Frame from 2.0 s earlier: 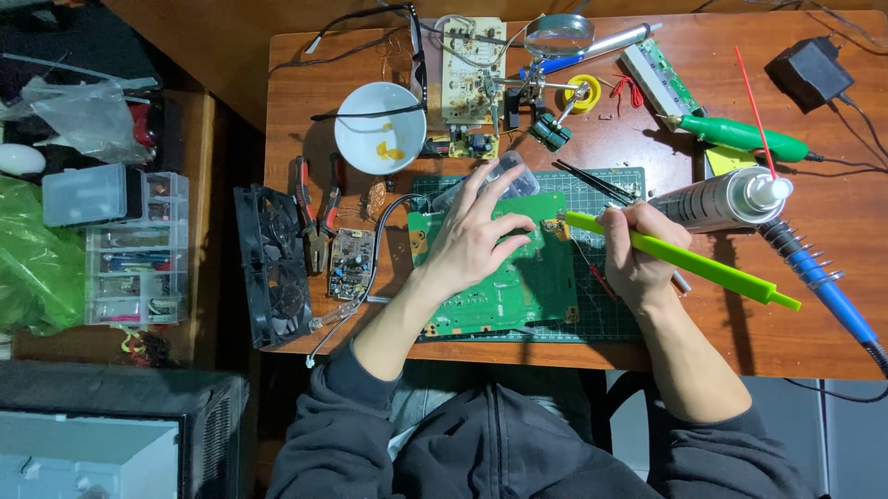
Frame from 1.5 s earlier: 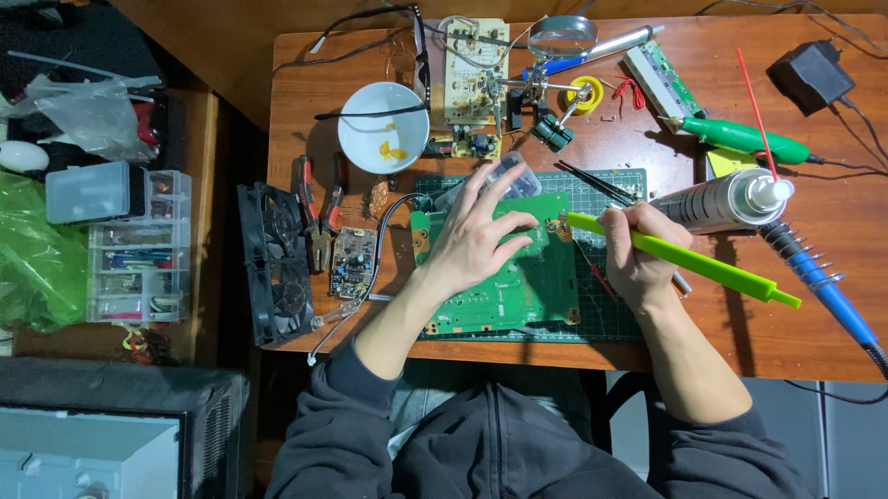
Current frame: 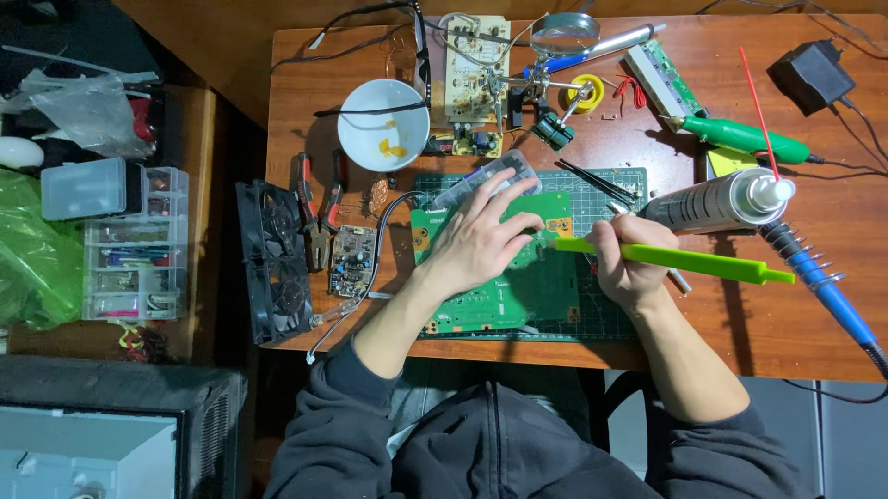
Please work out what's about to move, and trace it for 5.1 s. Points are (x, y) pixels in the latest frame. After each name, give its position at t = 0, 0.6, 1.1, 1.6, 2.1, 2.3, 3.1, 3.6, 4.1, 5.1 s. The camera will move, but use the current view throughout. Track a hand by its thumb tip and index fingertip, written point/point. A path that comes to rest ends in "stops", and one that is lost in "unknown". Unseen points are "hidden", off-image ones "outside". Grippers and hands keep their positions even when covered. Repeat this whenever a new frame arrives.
lime green long-handled brush: (673, 259) (664, 249) (664, 242) (664, 238) (672, 238) (666, 238) (698, 253) (680, 259) (665, 253) (667, 260)
left hand: (530, 234)/(537, 224) (530, 235)/(539, 225) (529, 236)/(538, 225) (530, 235)/(540, 224) (528, 235)/(539, 224) (529, 235)/(545, 220) (532, 234)/(534, 212) (525, 226)/(523, 205) stops
right hand: (603, 216)/(602, 253) (596, 210)/(595, 244) (603, 210)/(586, 237) (604, 206)/(586, 231) (606, 211)/(593, 244) (597, 216)/(588, 249) (620, 221)/(611, 256) (601, 223)/(606, 256) (587, 220)/(592, 245) (599, 223)/(596, 250)

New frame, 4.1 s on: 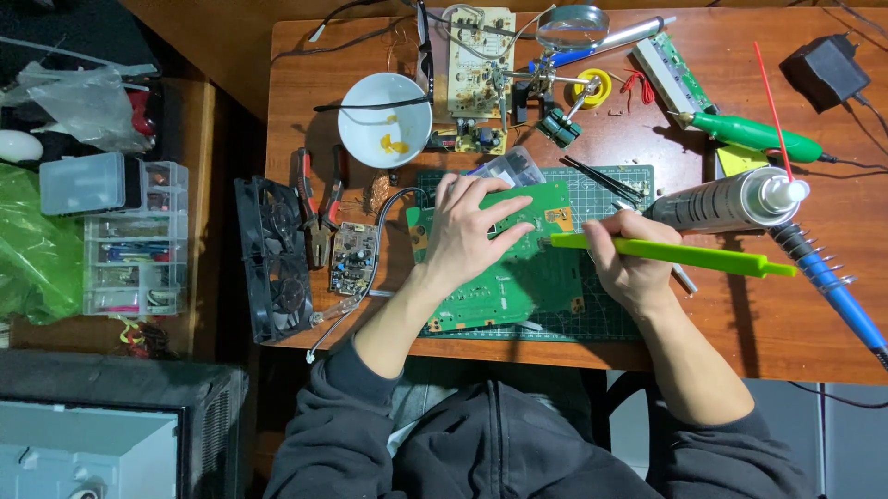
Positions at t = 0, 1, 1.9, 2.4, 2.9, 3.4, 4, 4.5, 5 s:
lime green long-handled brush: (672, 254) (673, 260) (658, 265) (659, 262) (690, 261) (691, 245) stops
left hand: (529, 223)/(527, 202) (528, 224)/(528, 201) (530, 223)/(530, 192) (530, 223)/(528, 191) (542, 233)/(529, 221) (550, 248)/(545, 228) stops
right hand: (592, 219)/(596, 244) (604, 221)/(600, 249) (582, 229)/(585, 256) (585, 230)/(588, 249) (622, 217)/(621, 241) (626, 211)/(626, 250) stops

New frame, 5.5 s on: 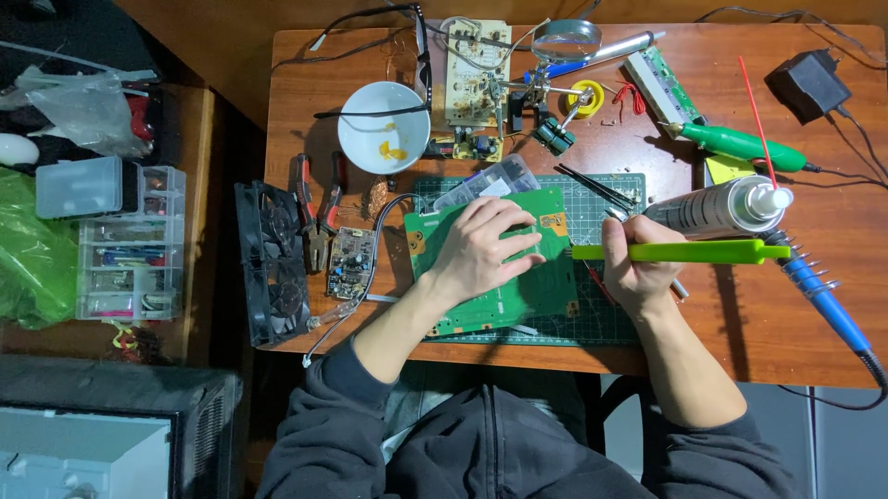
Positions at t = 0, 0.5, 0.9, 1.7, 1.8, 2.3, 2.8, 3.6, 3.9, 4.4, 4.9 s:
left hand: (544, 252)/(537, 240) (539, 248)/(534, 242) (539, 236)/(536, 219) (536, 237)/(535, 225) (536, 238)/(534, 226) (533, 240)/(532, 231) (531, 238)/(532, 230) (535, 240)/(537, 236) (534, 241)/(537, 235) (534, 240)/(535, 233) (531, 235)/(532, 222)
right hand: (613, 219)/(616, 255) (611, 218)/(614, 255) (614, 217)/(617, 254) (613, 218)/(616, 255) (611, 217)/(617, 254) (610, 218)/(617, 254) (615, 218)/(619, 258) (607, 216)/(593, 240) (605, 215)/(592, 239) (585, 222)/(583, 248) (605, 228)/(575, 241)

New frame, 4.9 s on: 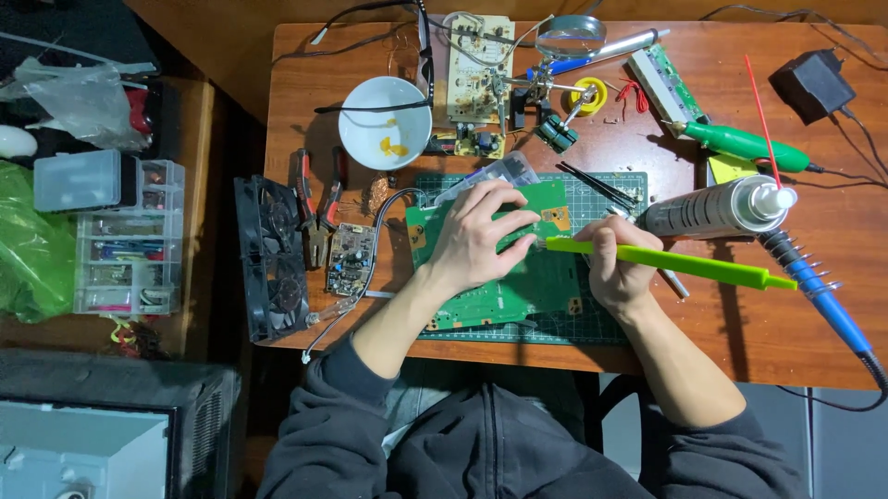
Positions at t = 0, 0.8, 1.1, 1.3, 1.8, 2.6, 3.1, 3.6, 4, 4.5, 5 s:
lime green long-handled brush: (669, 262) (667, 239) (662, 250) (669, 252) (663, 252) (669, 256) (672, 257) (681, 257) (684, 249) stops
left hand: (532, 233)/(534, 220) (532, 227)/(536, 217) (533, 227)/(537, 218) (532, 227)/(536, 217) (527, 225)/(535, 218) (526, 224)/(534, 219) (528, 224)/(535, 217) (527, 225)/(533, 218) (538, 254)/(541, 243) (541, 257)/(539, 244) (552, 281)/(542, 244)
right hand: (607, 227)/(576, 239) (600, 211)/(577, 235) (590, 216)/(573, 239) (601, 217)/(577, 238) (578, 221)/(577, 243) (569, 228)/(578, 238) (572, 226)/(583, 244) (606, 209)/(606, 244) (608, 205)/(600, 239) (603, 207)/(600, 244) (600, 210)/(598, 244)

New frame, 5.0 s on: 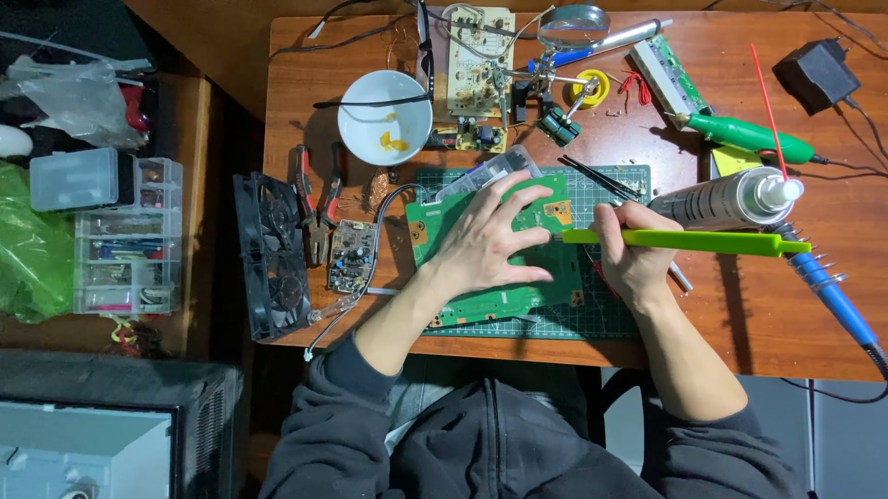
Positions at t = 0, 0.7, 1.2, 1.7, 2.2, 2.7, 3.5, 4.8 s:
lime green long-handled brush: (685, 240) (685, 244) (673, 237) (668, 236) (664, 246) (659, 235) (671, 229) (668, 243)
left hand: (555, 276)/(545, 238) (548, 274)/(540, 241) (553, 271)/(537, 245) (551, 260)/(537, 243) (550, 249)/(542, 240) (548, 257)/(541, 234) (544, 232)/(548, 211) (542, 231)/(541, 217)
right hand: (602, 204)/(601, 238) (600, 207)/(601, 240) (581, 216)/(592, 243) (585, 215)/(587, 234) (554, 234)/(565, 236) (559, 234)/(564, 235) (564, 222)/(574, 231) (564, 222)/(576, 238)

